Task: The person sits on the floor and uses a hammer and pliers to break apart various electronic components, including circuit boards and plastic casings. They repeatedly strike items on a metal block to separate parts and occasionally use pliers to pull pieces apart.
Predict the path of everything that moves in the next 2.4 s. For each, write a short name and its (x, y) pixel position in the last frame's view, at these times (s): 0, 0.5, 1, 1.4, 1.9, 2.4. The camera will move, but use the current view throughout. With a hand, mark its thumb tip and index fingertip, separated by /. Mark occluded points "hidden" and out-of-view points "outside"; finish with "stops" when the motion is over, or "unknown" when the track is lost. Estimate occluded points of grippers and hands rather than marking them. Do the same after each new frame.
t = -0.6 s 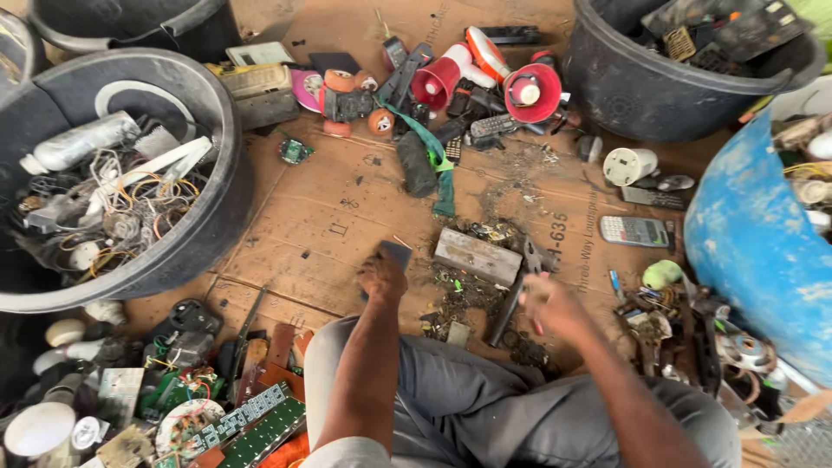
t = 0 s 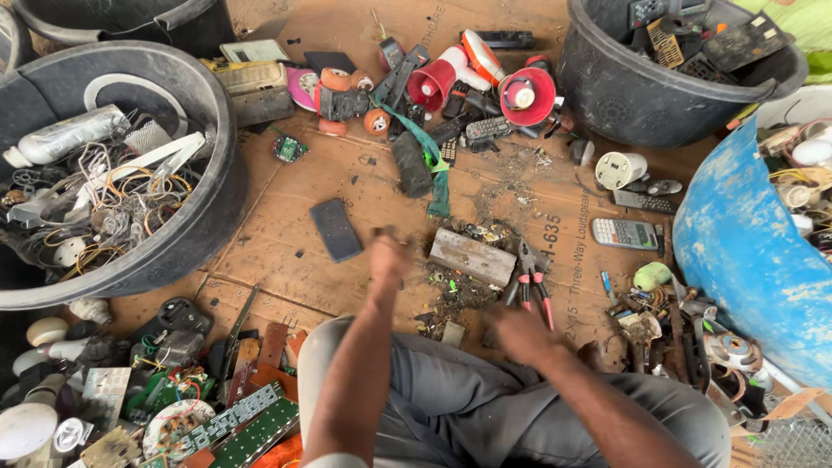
small thin screwdriver: (386, 235) (395, 246) (391, 238) (407, 234) (411, 235) (416, 238)
small whitish plastic piece: (452, 334) (465, 297) (476, 263) (523, 286) hidden hidden
left hand: (410, 237)/(391, 235) (415, 248)/(404, 239) (404, 234)/(400, 233) (422, 233)/(420, 233) (430, 237)/(429, 237) (435, 242)/(432, 241)
right hand: (493, 334)/(482, 316) (457, 324)/(447, 317) (485, 250)/(482, 238) (533, 271)/(518, 264) (515, 235)/(511, 232) (503, 234)/(509, 239)

